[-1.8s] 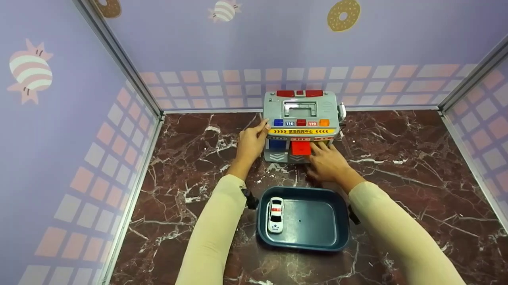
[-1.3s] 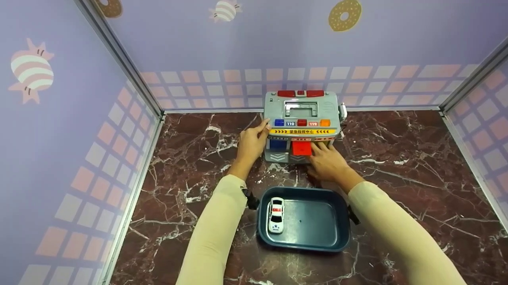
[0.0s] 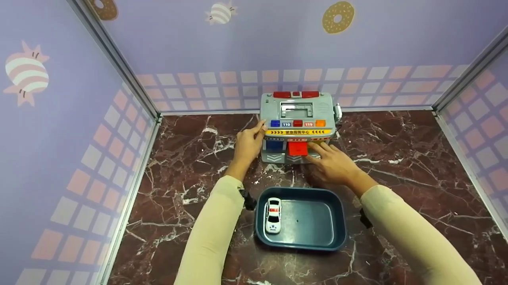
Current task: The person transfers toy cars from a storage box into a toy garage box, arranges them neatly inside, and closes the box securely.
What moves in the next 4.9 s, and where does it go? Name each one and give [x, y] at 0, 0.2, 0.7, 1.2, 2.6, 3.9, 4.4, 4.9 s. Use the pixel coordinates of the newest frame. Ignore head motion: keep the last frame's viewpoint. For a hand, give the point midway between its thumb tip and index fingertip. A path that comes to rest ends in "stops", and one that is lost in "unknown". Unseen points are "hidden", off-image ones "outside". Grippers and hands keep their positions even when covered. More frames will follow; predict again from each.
right hand: [303, 159] [306, 159] [307, 155] [302, 150] [294, 139] [289, 138] stops

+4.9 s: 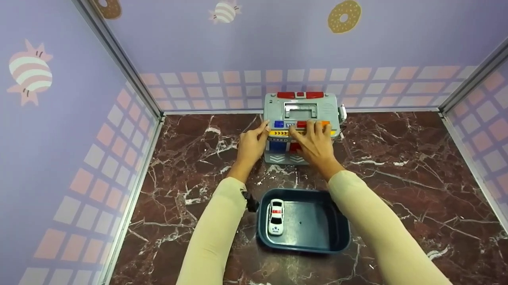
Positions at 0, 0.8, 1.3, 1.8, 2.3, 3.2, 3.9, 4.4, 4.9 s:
right hand: [292, 135] [291, 135] [293, 138] [290, 136] [279, 136] [276, 136] [278, 139] [287, 151] [288, 168]

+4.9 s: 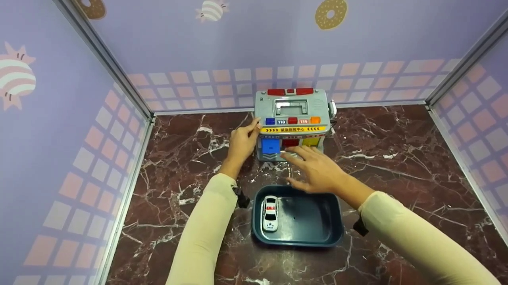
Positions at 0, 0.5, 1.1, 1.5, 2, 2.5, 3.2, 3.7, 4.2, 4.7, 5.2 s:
white toy police car: [270, 214] [270, 214] [270, 214] [270, 214] [270, 213] [271, 213] [274, 209] [279, 194] [288, 172] [286, 164] [283, 163]
right hand: [280, 164] [276, 187] [267, 205] [266, 212] [264, 218] [265, 217] [267, 213] [274, 199] [281, 176] [279, 167] [276, 165]

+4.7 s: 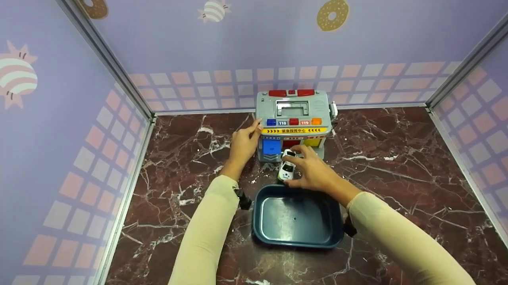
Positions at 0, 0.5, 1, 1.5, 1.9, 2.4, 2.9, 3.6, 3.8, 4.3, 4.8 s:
white toy police car: [287, 165] [283, 164] [278, 167] [273, 166] [272, 163] stops
right hand: [280, 168] [276, 166] [272, 168] [268, 167] [267, 164] [267, 163] [268, 164] [276, 169] stops

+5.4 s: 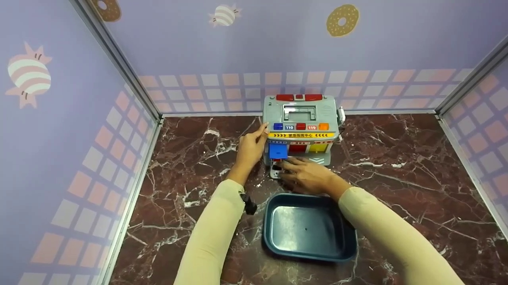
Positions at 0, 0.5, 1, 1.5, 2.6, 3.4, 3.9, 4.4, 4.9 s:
right hand: [281, 178] [281, 177] [283, 179] [283, 176] [282, 171] [283, 168] stops

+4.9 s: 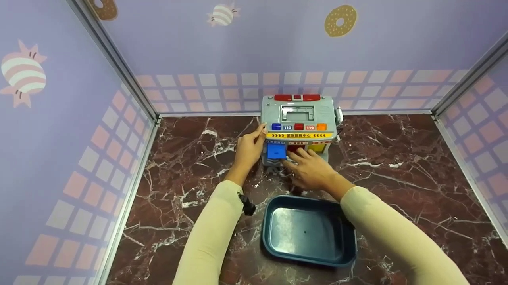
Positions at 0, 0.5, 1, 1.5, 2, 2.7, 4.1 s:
right hand: [283, 167] [288, 161] [275, 145] [269, 142] [269, 141] [271, 134] [268, 140]

